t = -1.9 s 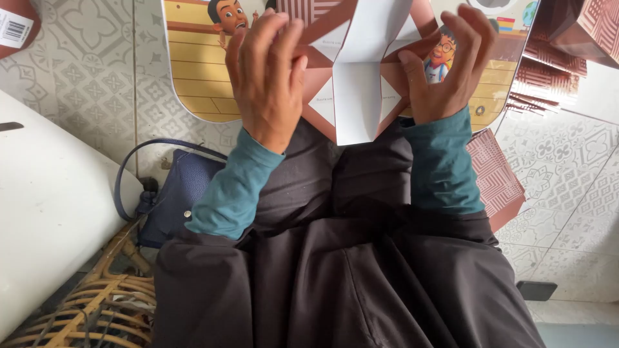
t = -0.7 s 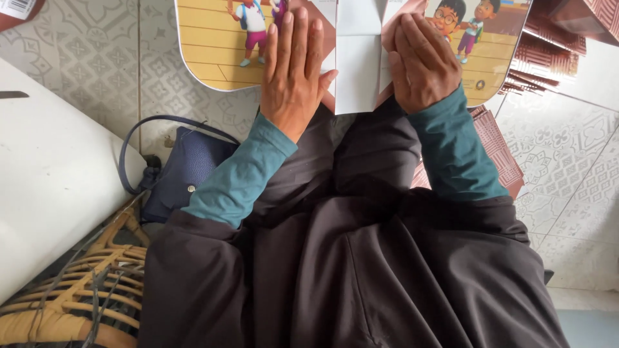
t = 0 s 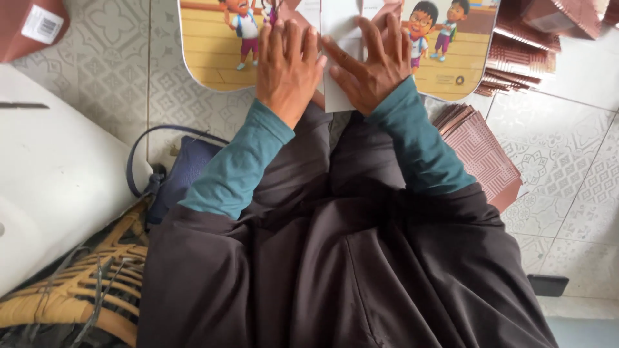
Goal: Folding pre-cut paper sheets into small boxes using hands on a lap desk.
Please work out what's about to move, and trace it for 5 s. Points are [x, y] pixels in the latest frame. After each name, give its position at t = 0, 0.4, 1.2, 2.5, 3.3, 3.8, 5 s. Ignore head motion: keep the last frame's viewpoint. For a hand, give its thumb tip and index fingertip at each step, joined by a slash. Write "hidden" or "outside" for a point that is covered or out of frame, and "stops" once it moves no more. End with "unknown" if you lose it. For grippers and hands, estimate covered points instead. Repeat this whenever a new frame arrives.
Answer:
folded rose-gold patterned paper bag: [339, 41] [338, 36] [335, 35] [335, 41] [339, 38] [342, 39] [350, 50]
left hand: [320, 52]/[309, 26] [295, 28]/outside [322, 79]/[324, 53] [318, 122]/[330, 66] [329, 76]/[316, 71] [330, 39]/[334, 40] [330, 49]/[347, 41]
right hand: [332, 66]/[324, 40] [378, 16]/outside [372, 43]/[370, 27] [414, 41]/[429, 1] [376, 64]/[382, 62] [369, 43]/[375, 35] [367, 90]/[360, 72]

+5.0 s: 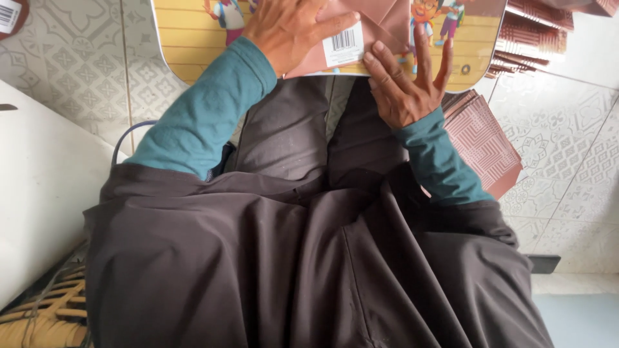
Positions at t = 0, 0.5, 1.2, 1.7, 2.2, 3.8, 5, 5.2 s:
folded rose-gold patterned paper bag: [353, 27] [351, 10] outside outside outside outside outside outside
left hand: [331, 27]/[350, 17] [323, 18]/[352, 4] outside [375, 46]/outside outside outside outside outside
right hand: [370, 71]/[363, 53] [362, 57]/[367, 23] [409, 47]/[408, 25] [425, 36]/[418, 14] outside outside outside outside

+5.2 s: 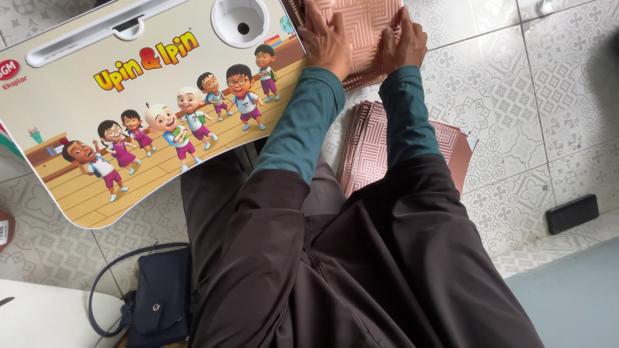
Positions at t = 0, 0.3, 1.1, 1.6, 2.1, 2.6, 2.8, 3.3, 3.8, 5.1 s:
folded rose-gold patterned paper bag: [362, 34] [359, 34] [352, 64] stops
rose-gold patterned paper sheet: [381, 150] [381, 150] [381, 150] [381, 150] [412, 191] [415, 189] [416, 190] [419, 193] [428, 200] [190, 132]
right hand: [388, 29]/[402, 7] [387, 31]/[403, 8] [412, 73]/[425, 61] [424, 188]/[451, 179] [448, 202]/[475, 205] [463, 211]/[470, 208] [464, 213]/[472, 209] [470, 218]/[472, 218] [491, 214]/[496, 217] [249, 86]/[252, 80]

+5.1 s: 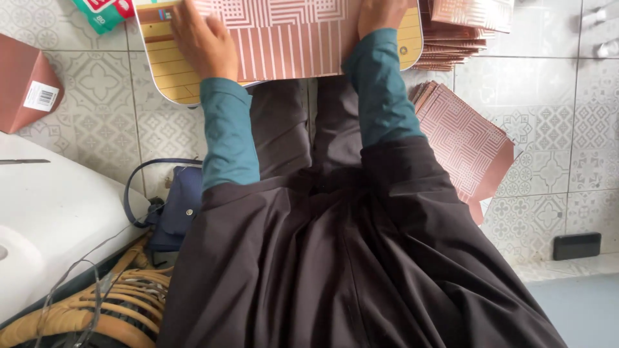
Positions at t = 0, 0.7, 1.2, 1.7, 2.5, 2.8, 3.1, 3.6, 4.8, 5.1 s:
rose-gold patterned paper sheet: [290, 29] [288, 30] [289, 30] [291, 30] [292, 21] [296, 14] [282, 4] outside outside outside
left hand: [211, 21]/outside [215, 17]/outside [212, 14]/outside [214, 15]/outside [196, 4]/outside outside outside outside [253, 1]/outside [252, 1]/outside

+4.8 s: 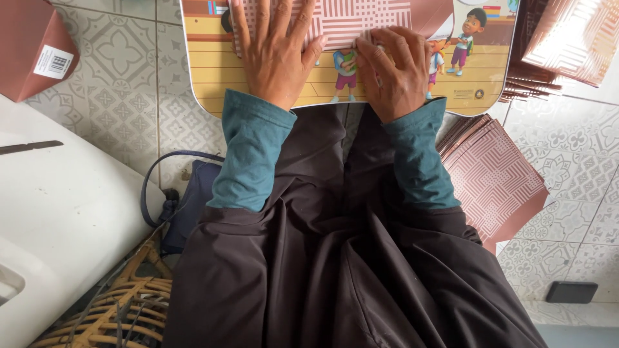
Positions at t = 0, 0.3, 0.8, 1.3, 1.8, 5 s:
rose-gold patterned paper sheet: [343, 19] [342, 17] [345, 19] [349, 29] [322, 37] [322, 66]
left hand: [323, 32]/outside [322, 32]/outside [325, 31]/outside [302, 40]/[302, 2] [246, 56]/[239, 39] [351, 76]/[328, 40]
right hand: [359, 54]/[358, 41] [335, 67]/[339, 42] [351, 53]/[356, 33] [438, 49]/[439, 36] [404, 51]/[409, 48] [361, 15]/outside

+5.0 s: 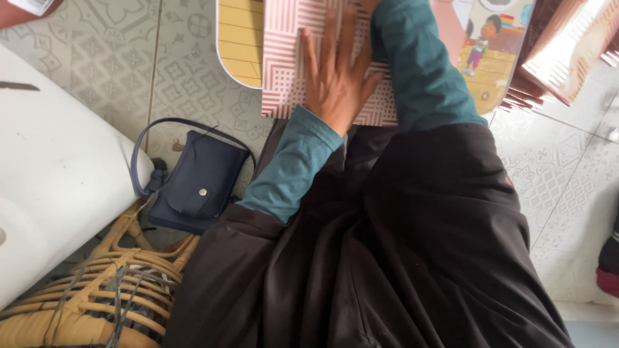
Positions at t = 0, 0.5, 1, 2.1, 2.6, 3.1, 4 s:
rose-gold patterned paper sheet: [358, 58] [347, 43] [380, 56] [407, 47] [399, 25] [414, 28] [422, 29]
left hand: [384, 74]/[371, 32] [374, 74]/[366, 37] [369, 80]/[383, 53] [360, 50]/[342, 32] [353, 34]/outside [353, 37]/outside [355, 39]/[333, 8]

